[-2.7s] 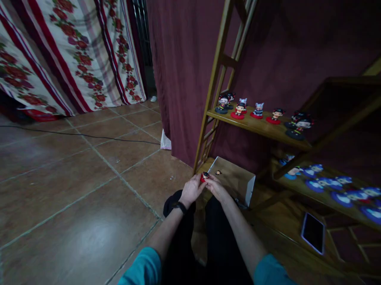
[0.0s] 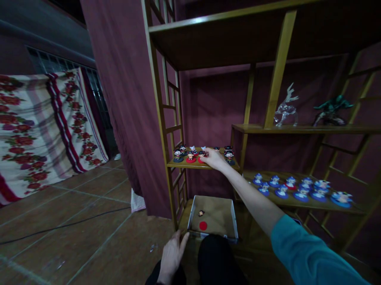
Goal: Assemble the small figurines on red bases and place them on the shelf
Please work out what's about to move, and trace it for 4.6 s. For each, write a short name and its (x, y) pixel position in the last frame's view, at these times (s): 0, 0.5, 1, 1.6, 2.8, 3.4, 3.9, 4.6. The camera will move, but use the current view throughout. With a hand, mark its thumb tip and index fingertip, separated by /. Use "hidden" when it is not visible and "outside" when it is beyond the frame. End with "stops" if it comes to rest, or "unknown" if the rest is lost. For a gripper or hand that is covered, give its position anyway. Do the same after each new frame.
small black-haired figurine on red base: (202, 157) (204, 158) (204, 158) (213, 155) (215, 157) stops
right hand: (201, 160)/(202, 156) (203, 159)/(204, 157) (203, 156)/(202, 152) (212, 156)/(211, 152) (216, 159)/(214, 154) (223, 157)/(218, 154) (226, 168)/(225, 162) (223, 164)/(217, 156)

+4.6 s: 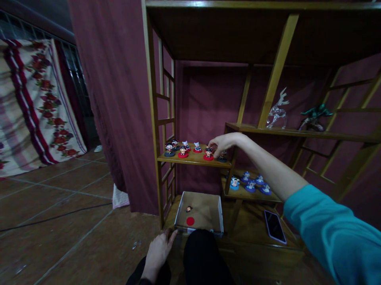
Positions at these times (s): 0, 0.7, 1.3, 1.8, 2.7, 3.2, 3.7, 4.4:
round red base: (190, 221) (190, 221) (190, 221) (190, 221) (190, 221) (190, 221) (190, 221) (182, 210)
left hand: (175, 234)/(174, 234) (176, 233)/(174, 235) (176, 234)/(175, 234) (176, 234)/(175, 235) (171, 231)/(173, 230) (177, 231)/(179, 230) (177, 231)/(179, 229) (171, 227)/(173, 227)
right hand: (215, 160)/(210, 153) (211, 156)/(209, 153) (211, 156)/(209, 154) (209, 149)/(205, 144) (195, 215)/(193, 216) (189, 209)/(190, 208) unknown

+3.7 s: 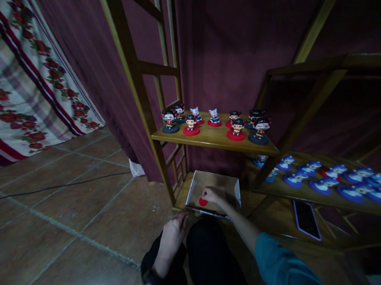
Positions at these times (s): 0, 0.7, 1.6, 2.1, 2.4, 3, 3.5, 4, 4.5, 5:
small black-haired figurine: (200, 189) (196, 193) (192, 207) (189, 208) (185, 208) (182, 209) (180, 211) stops
round red base: (203, 201) (192, 194) (171, 213) (177, 211) (176, 211) (175, 212) (175, 212) (174, 217) stops
left hand: (186, 219)/(189, 215) (179, 215)/(181, 212) (173, 214)/(170, 209) (179, 216)/(177, 206) (179, 216)/(176, 206) (178, 216)/(176, 207) (178, 215)/(178, 209) (177, 216)/(177, 215) stops

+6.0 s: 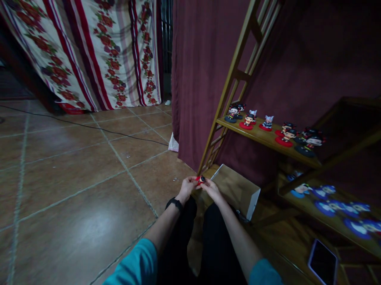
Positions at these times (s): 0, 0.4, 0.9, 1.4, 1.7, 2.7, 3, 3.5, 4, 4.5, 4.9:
left hand: (200, 181)/(198, 180) (203, 182)/(199, 180) (203, 182)/(198, 181) (203, 182)/(198, 180) (204, 182)/(200, 181) (202, 182)/(201, 178) (199, 188)/(200, 181) (198, 188)/(202, 180) (200, 188)/(202, 182) (201, 189)/(203, 186) (203, 186)/(203, 185)

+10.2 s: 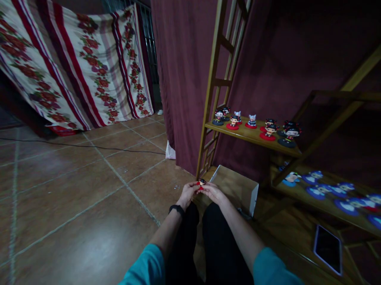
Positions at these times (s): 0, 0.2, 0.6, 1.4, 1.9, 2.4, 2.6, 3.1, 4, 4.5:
round red base: (200, 187) (200, 187) (199, 187) (199, 186) (199, 187) (195, 181) (196, 181) (197, 183) (194, 182) (199, 190)

